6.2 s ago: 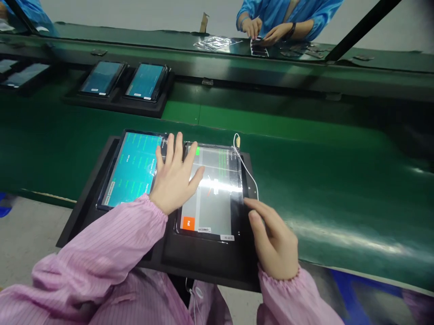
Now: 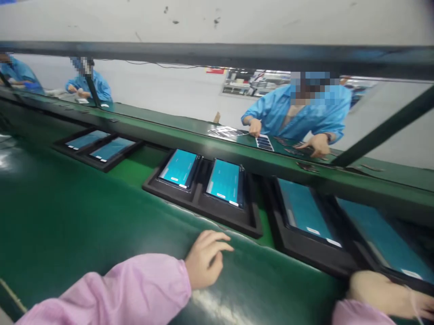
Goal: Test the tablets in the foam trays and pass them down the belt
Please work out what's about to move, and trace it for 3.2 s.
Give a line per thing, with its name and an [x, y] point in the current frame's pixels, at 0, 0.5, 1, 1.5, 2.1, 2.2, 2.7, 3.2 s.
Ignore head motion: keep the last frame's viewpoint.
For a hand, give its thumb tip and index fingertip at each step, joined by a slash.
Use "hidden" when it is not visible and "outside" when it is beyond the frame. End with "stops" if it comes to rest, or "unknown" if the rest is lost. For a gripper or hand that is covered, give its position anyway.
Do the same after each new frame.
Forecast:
white cable with yellow plug: hidden hidden [184, 272] [216, 221] [220, 197] [222, 200] [207, 195] [169, 208]
left hand: [218, 253]/[234, 252] [112, 184]/[119, 180] [92, 170]/[97, 165] [141, 162]/[147, 159] [169, 159]/[172, 152] [167, 159]/[170, 152] [163, 159]/[163, 153] [163, 169]/[169, 166]

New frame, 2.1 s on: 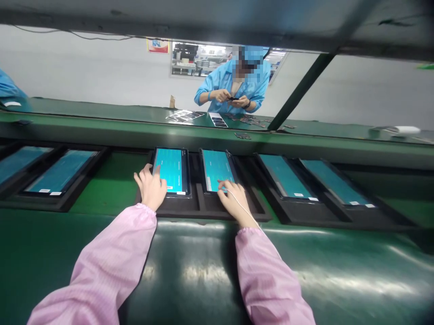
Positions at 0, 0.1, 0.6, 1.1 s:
white cable with yellow plug: [245, 210] [248, 213] [238, 218] [208, 279]
left hand: [159, 180]/[159, 166] [157, 180]/[156, 167] [150, 182]/[146, 172] [162, 204]/[167, 194]
right hand: [221, 190]/[220, 190] [229, 190]/[227, 189] [233, 198]/[236, 190] [200, 223]/[203, 214]

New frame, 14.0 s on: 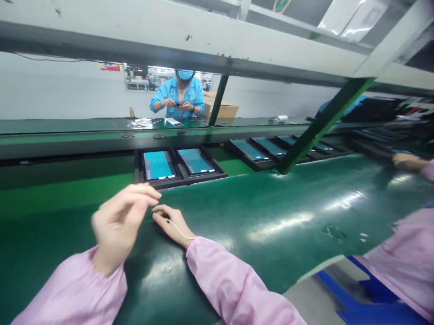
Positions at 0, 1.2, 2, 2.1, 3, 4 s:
white cable with yellow plug: [182, 233] [185, 218] [183, 216] [183, 215] [184, 215] [188, 211]
left hand: [138, 201]/[142, 205] [164, 205]/[161, 206] [161, 203]/[157, 213] [162, 203]/[157, 213] [162, 202]/[159, 213] [164, 206]/[166, 219]
right hand: [154, 213]/[152, 213] [163, 199]/[163, 203] [162, 201]/[163, 204] [162, 201]/[163, 203] [158, 206]/[162, 204] [171, 208]/[171, 206]

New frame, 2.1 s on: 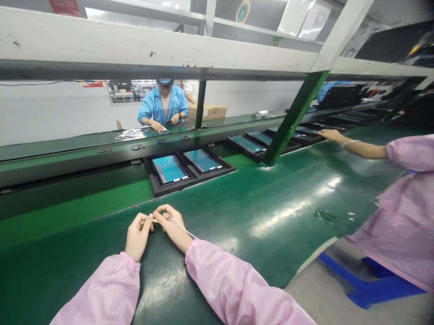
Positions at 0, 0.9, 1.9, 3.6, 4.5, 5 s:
left hand: [154, 215]/[150, 226] [153, 214]/[153, 225] [157, 217]/[160, 230] [113, 212]/[117, 220] outside outside
right hand: [154, 213]/[156, 214] [149, 219]/[154, 216] [165, 217]/[166, 215] unknown

